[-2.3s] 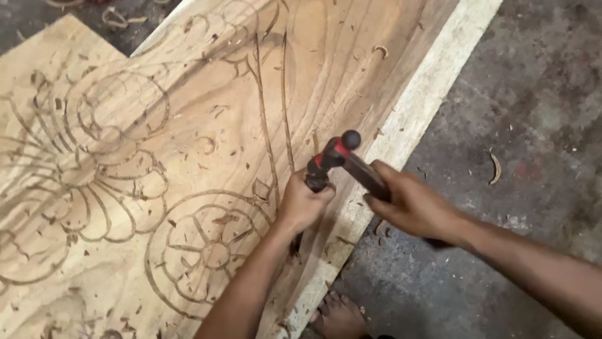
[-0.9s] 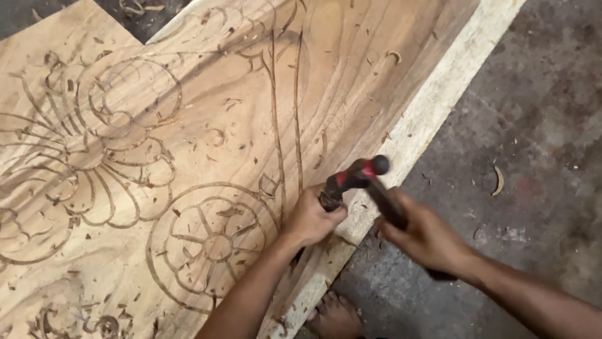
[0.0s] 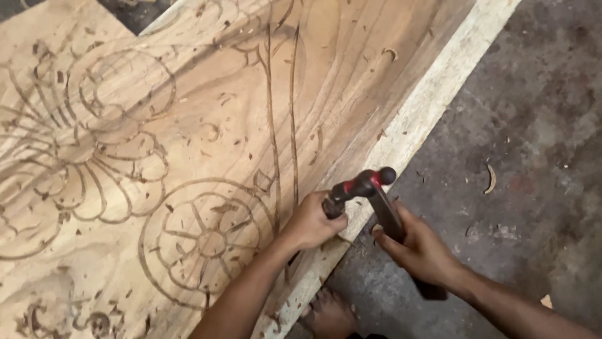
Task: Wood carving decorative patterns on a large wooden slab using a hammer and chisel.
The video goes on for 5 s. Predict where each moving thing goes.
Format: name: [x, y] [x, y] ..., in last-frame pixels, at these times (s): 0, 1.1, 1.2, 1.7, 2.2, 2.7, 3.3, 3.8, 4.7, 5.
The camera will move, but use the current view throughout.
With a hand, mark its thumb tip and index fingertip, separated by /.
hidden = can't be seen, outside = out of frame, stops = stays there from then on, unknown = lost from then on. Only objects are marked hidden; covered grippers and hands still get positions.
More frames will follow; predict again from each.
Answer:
red and black ball-peen hammer: [391, 224] [480, 204] [497, 216] [424, 237] [387, 260] [396, 261] [449, 243] [389, 229] [336, 233] [336, 233]
wood-handled metal carving chisel: [324, 217] [326, 230] [327, 231] [329, 237] [327, 245] [325, 249] [326, 253] [218, 262] outside outside
left hand: [343, 219]/[335, 218] [342, 235]/[334, 234] [343, 238]/[336, 237] [345, 247]/[337, 243] [342, 255]/[336, 250] [339, 263]/[333, 257] [338, 266]/[331, 263] [253, 258]/[245, 262] outside outside
right hand: [377, 240]/[377, 210] [445, 207]/[450, 203] [450, 213]/[463, 213] [390, 252]/[400, 239] [384, 258]/[390, 246] [381, 273]/[386, 262] [399, 250]/[411, 240] [370, 237]/[377, 227] [255, 334]/[222, 325] outside

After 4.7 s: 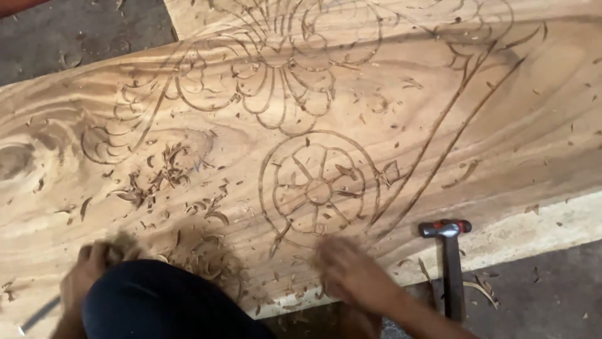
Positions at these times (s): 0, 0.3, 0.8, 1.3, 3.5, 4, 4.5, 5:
red and black ball-peen hammer: [452, 273] [452, 273] [452, 273] [452, 273] [452, 273] [466, 272] [515, 235] [465, 198]
wood-handled metal carving chisel: [61, 299] [68, 325] [68, 313] [70, 320] hidden [210, 179] [262, 154] [259, 144]
left hand: [130, 258]/[112, 250] [108, 284]/[103, 280] [100, 295]/[95, 293] [115, 282]/[94, 288] unknown
right hand: [326, 287]/[308, 259] [323, 293]/[297, 286] [273, 300]/[253, 288] [307, 278]/[282, 281] [537, 314]/[510, 284] [452, 271]/[462, 238] [482, 208]/[469, 197] [549, 69]/[560, 66]

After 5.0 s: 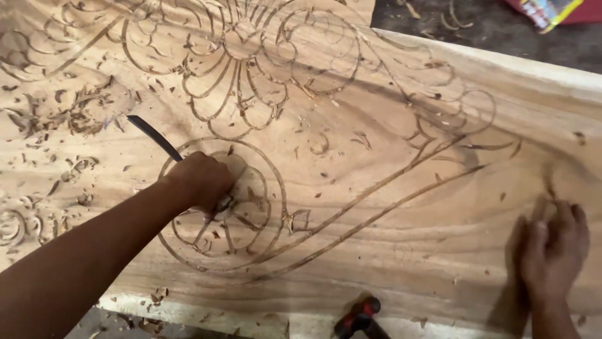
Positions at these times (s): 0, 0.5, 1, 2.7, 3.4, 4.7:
red and black ball-peen hammer: [369, 327] [369, 327] hidden hidden outside outside
wood-handled metal carving chisel: [181, 160] [192, 158] [229, 200] [328, 145] [322, 156] outside
left hand: [207, 218]/[208, 195] [224, 197]/[225, 190] [229, 203]/[228, 191] [343, 203]/[386, 136] [338, 214]/[382, 145] outside
right hand: [528, 222]/[542, 225] [532, 225]/[554, 208] [544, 227]/[565, 210] [384, 331]/[387, 321] outside outside

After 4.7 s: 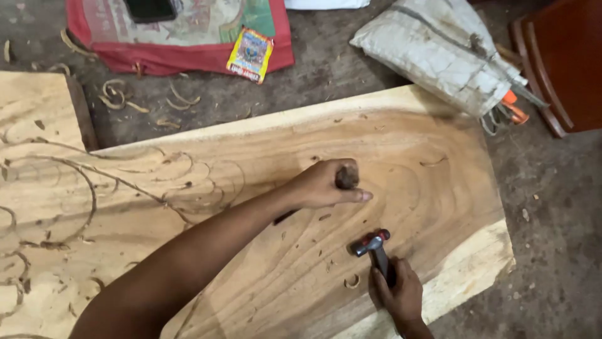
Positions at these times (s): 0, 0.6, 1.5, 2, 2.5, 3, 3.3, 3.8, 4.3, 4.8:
red and black ball-peen hammer: [383, 266] [384, 266] [364, 286] [361, 287] [362, 284] [384, 288] [521, 257] [519, 227] [511, 236] [519, 235]
wood-handled metal carving chisel: [325, 191] [347, 178] [337, 186] [329, 187] [329, 184] [334, 178] [333, 169] [333, 171] [326, 178] [330, 179]
left hand: [367, 198]/[345, 188] [376, 191]/[357, 181] [365, 198]/[347, 192] [358, 200]/[333, 196] [354, 193]/[337, 188] [356, 183]/[343, 181] [349, 176]/[340, 173] [344, 177]/[342, 175] [339, 183]/[335, 180] [341, 186]/[340, 180]
right hand: [376, 270]/[388, 263] [373, 266]/[386, 264] [353, 282]/[352, 282] [349, 279]/[350, 281] [349, 279]/[350, 279] [372, 289]/[376, 283] [535, 232]/[524, 242] [537, 195]/[534, 206] [504, 198]/[527, 201] [496, 203]/[511, 208]

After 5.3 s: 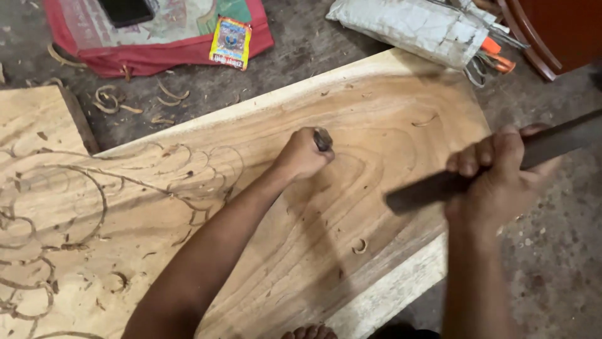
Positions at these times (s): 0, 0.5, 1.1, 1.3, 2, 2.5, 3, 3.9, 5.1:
red and black ball-peen hammer: [508, 160] [504, 157] [392, 165] [407, 180] [502, 160] [491, 147] [486, 156] [476, 146] [328, 174]
wood-handled metal carving chisel: [316, 145] [315, 150] [308, 150] [302, 156] [307, 149] [304, 150] [297, 150] [284, 158] [273, 160]
left hand: [330, 152]/[326, 149] [328, 155]/[325, 151] [323, 158]/[320, 155] [317, 161]/[309, 163] [321, 155]/[317, 152] [316, 154]/[312, 151] [311, 153]/[309, 150] [299, 160]/[296, 156] [288, 168]/[285, 166]
right hand: [482, 133]/[493, 136] [474, 128]/[496, 125] [368, 164]/[380, 143] [390, 184]/[394, 180] [462, 134]/[478, 140] [478, 119]/[493, 120] [471, 124]/[470, 135] [447, 130]/[465, 129] [362, 156]/[370, 136]

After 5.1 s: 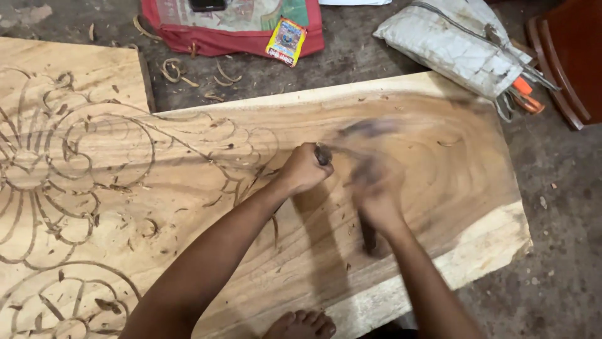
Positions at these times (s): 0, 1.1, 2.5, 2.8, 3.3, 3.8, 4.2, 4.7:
red and black ball-peen hammer: [367, 179] [373, 198] [362, 195] [465, 193] [463, 187] [428, 176] [349, 248] [341, 252]
wood-handled metal carving chisel: [316, 160] [305, 176] [304, 176] [306, 179] [303, 182] [289, 181] [206, 179] [141, 227]
left hand: [328, 169]/[325, 168] [320, 181]/[316, 179] [315, 183]/[311, 182] [318, 187]/[316, 182] [315, 190]/[310, 191] [302, 184]/[301, 183] [236, 179]/[226, 185] [210, 208]/[200, 205]
right hand: [402, 168]/[412, 153] [358, 197]/[367, 193] [388, 174]/[395, 183] [445, 170]/[456, 176] [436, 175]/[450, 172] [399, 175]/[412, 167] [340, 242]/[344, 235] [327, 247]/[333, 245]

